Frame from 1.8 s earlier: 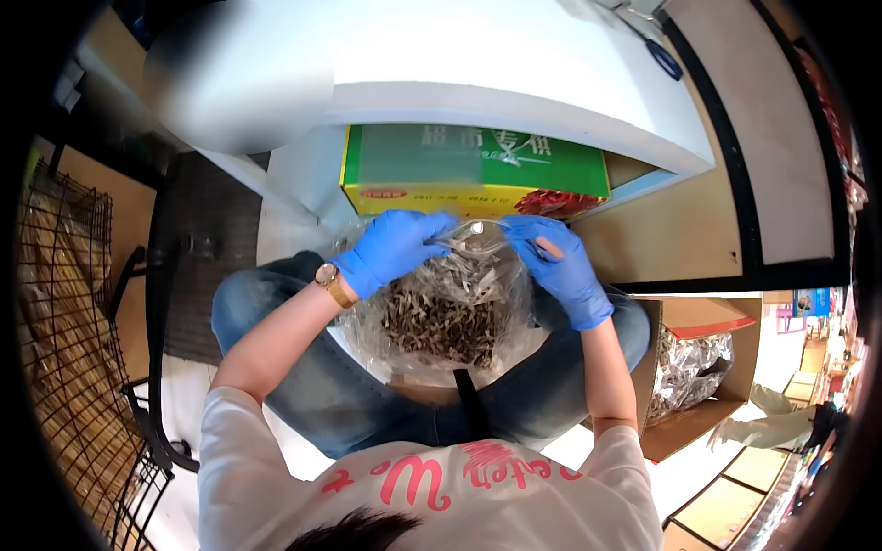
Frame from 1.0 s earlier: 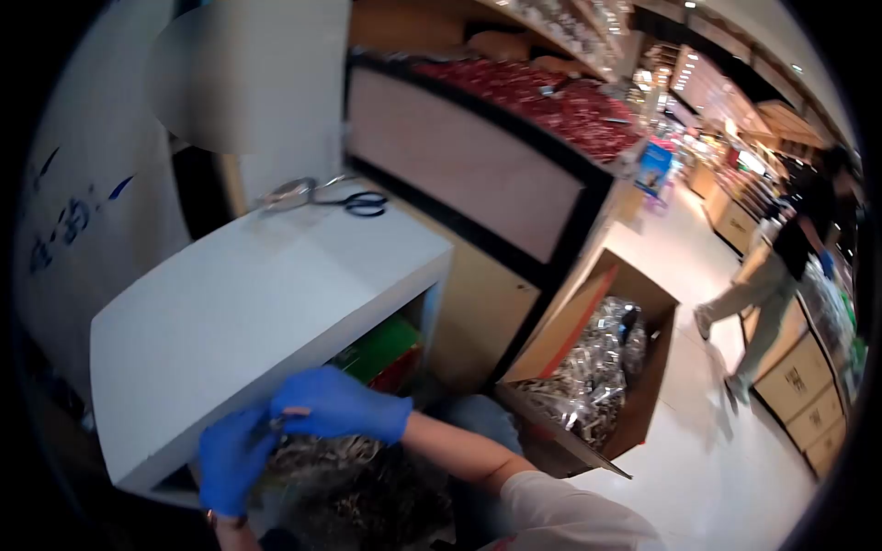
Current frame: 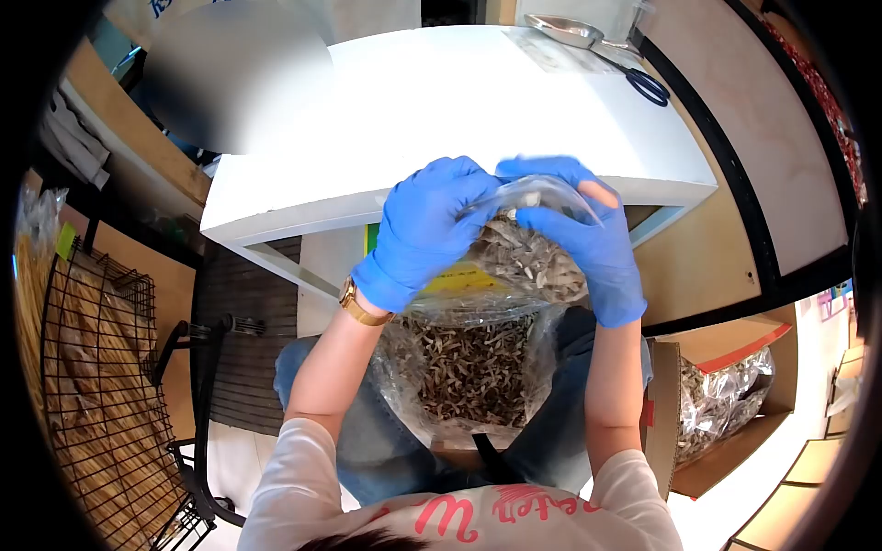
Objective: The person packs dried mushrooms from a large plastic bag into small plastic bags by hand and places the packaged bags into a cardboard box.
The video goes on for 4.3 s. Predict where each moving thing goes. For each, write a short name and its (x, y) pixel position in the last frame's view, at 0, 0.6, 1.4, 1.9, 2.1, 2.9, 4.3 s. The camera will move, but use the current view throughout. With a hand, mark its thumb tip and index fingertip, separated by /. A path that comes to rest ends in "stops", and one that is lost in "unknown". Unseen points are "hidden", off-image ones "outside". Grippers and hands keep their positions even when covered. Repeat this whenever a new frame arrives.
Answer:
clear zip bag filled with dried mushrooms: (535, 245) (503, 183) (464, 146) (469, 174) (514, 167) (536, 173) (570, 157)
left hand: (495, 205)/(496, 184) (475, 161)/(445, 116) (354, 106)/(386, 93) (379, 114)/(414, 106) (417, 134)/(440, 140) (487, 185)/(469, 112) (501, 189)/(474, 116)
right hand: (529, 203)/(525, 170) (610, 146)/(585, 123) (562, 172)/(542, 176) (549, 185)/(541, 174) (582, 173)/(570, 170) (553, 212)/(574, 166) (582, 195)/(585, 174)

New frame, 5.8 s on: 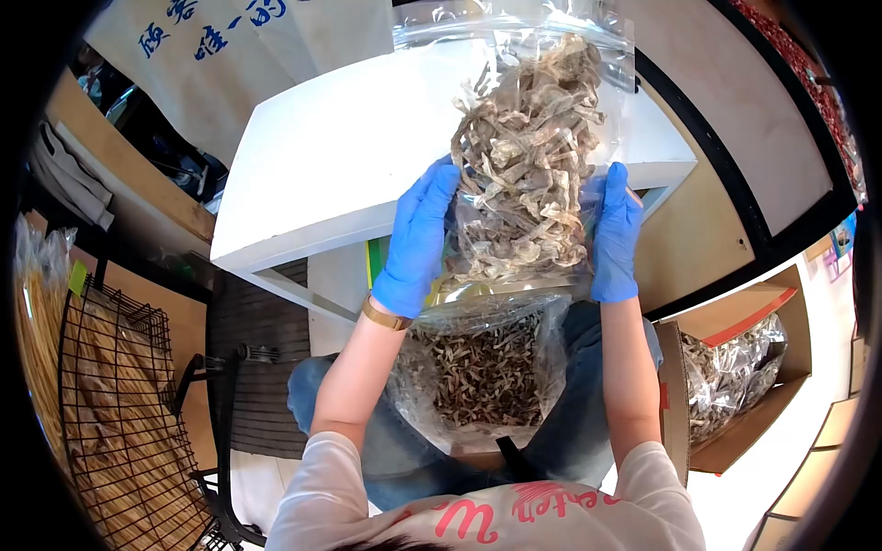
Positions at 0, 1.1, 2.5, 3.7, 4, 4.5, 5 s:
clear zip bag filled with dried mushrooms: (526, 154) (509, 222) (530, 267) (507, 292) (521, 286) (508, 276) (507, 293)
left hand: (455, 169)/(466, 155) (450, 194)/(454, 180) (500, 237)/(512, 211) (504, 264)/(498, 255) (484, 256)/(480, 246) (486, 251)/(486, 239) (490, 259)/(485, 249)
right hand: (617, 167)/(587, 184) (578, 194)/(573, 179) (556, 214)/(557, 184) (534, 265)/(542, 265) (556, 256)/(561, 255) (550, 253)/(555, 251) (549, 264)/(553, 263)

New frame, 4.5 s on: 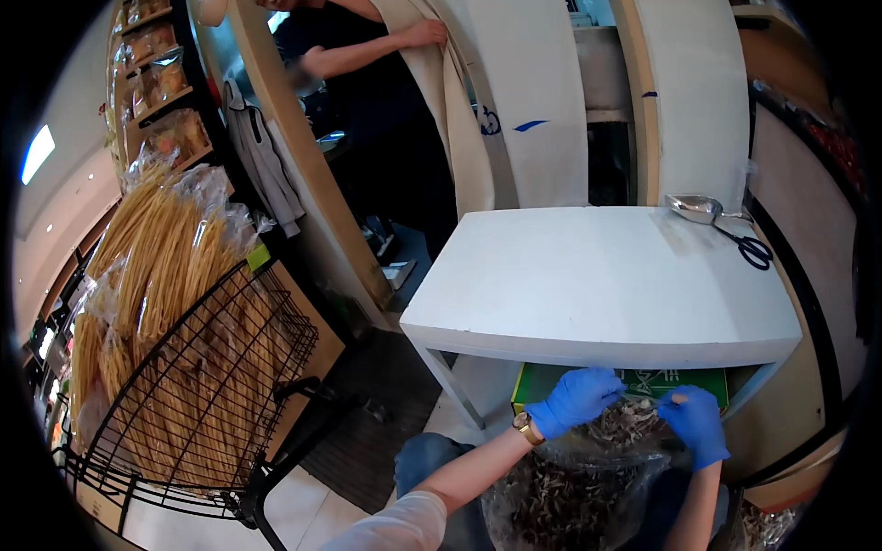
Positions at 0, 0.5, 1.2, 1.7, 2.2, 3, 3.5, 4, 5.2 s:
clear zip bag filled with dried mushrooms: (627, 420) (622, 434) (611, 448) (599, 456) (606, 446) (601, 421) (596, 449) (614, 417) hidden
left hand: (619, 397)/(621, 387) (619, 404)/(618, 396) (587, 447)/(578, 445) (588, 453)/(581, 450) (586, 442)/(585, 437) (574, 410)/(580, 404) (588, 442)/(592, 434) (547, 381)/(554, 367) (573, 445)/(570, 444)
right hand: (664, 409)/(668, 409) (660, 418)/(664, 419) (634, 434)/(633, 430) (614, 447)/(619, 447) (632, 435)/(636, 434) (647, 420)/(647, 412) (616, 440)/(612, 431) (644, 425)/(646, 421) unknown

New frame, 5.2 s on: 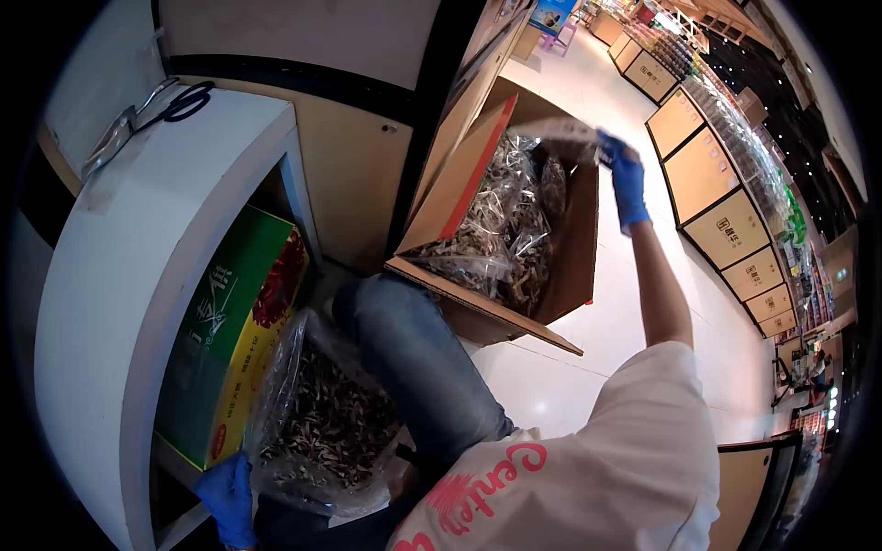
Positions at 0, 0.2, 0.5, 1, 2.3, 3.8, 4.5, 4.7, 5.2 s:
clear zip bag filled with dried mushrooms: (558, 139) (555, 161) (548, 182) (542, 159) (514, 213) stops
small clear zip bag: hidden hidden hidden hidden hidden (221, 435) (265, 416) (264, 429) (274, 414)
left hand: (240, 462)/(240, 460) (250, 457)/(248, 455) (255, 455)/(252, 457) (265, 451)/(262, 450) (267, 447)/(262, 457) (272, 446)/(273, 444) (294, 449)/(288, 452) (293, 448)/(289, 454) (344, 454)/(327, 433)
right hand: (611, 145)/(602, 132) (584, 160)/(574, 153) (573, 208)/(573, 193) (550, 182)/(554, 150) (348, 259)/(346, 258) (272, 400)/(273, 417) (318, 364)/(306, 378) (314, 385)/(335, 409) (314, 420)/(293, 401)

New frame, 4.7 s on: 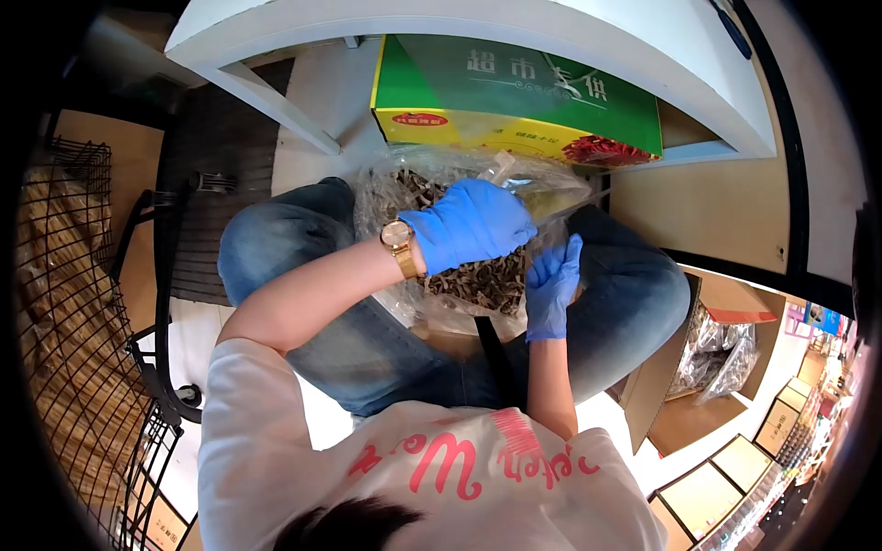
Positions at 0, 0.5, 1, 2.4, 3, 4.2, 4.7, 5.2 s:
small clear zip bag: (531, 193) (543, 199) (632, 272) (555, 263) (551, 249) (485, 257) (460, 241) (461, 226)
left hand: (526, 236)/(503, 228) (528, 292)/(537, 264) (537, 199)/(542, 175) (550, 284)/(542, 282) (540, 254)/(520, 274) (510, 365)/(504, 356) (525, 343)/(561, 295) (478, 288)/(527, 241)
right hand: (580, 234)/(562, 263) (566, 252)/(569, 220) (689, 338)/(704, 309) (542, 272)/(536, 255) (550, 270)/(563, 266) (521, 214)/(482, 201) (461, 208)/(439, 183) (442, 273)/(425, 253)

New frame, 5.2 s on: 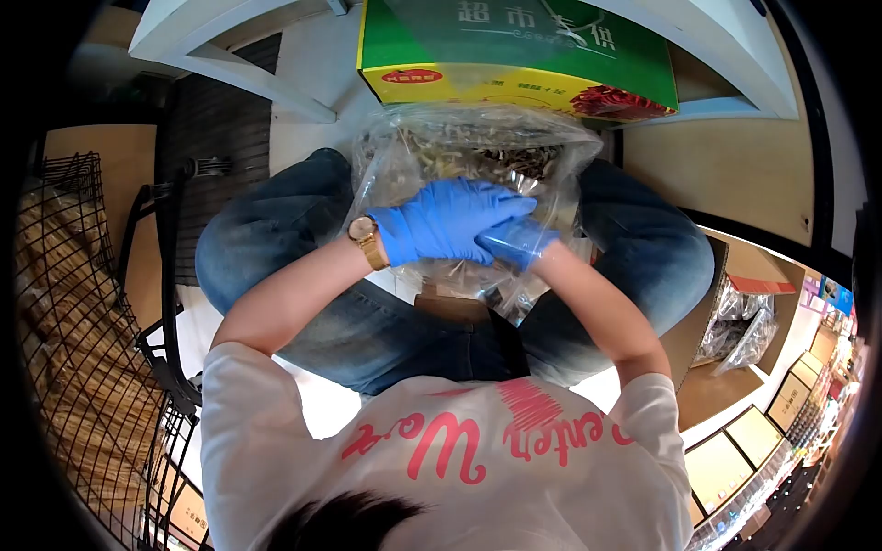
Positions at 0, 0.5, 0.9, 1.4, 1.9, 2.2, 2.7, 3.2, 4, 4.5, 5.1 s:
small clear zip bag: (462, 186) (450, 133) (414, 120) (418, 120) (431, 137) (433, 149) (438, 165) (443, 174) (445, 184) stops
handful of dried mushrooms: hidden hidden hidden hidden hidden hidden (484, 203) (526, 189) (557, 177) (525, 168) (501, 186)
left hand: (483, 252)/(534, 200) (407, 132)/(411, 80) (376, 140)/(371, 74) (385, 148)/(378, 94) (390, 164)/(385, 97) (412, 166)/(405, 106) (425, 173)/(425, 121) (430, 179)/(434, 135) (431, 199)/(444, 158) (444, 206)/(461, 165) (471, 218)/(483, 167)
right hand: (444, 238)/(425, 217) (557, 170)/(550, 153) (431, 232)/(444, 178) (430, 213)/(441, 188) (438, 202)/(443, 189) (452, 210)/(455, 201) (475, 217)/(476, 196) (510, 224)/(520, 198) (535, 198)/(551, 172) (513, 186)/(536, 159) (483, 206)/(492, 183)

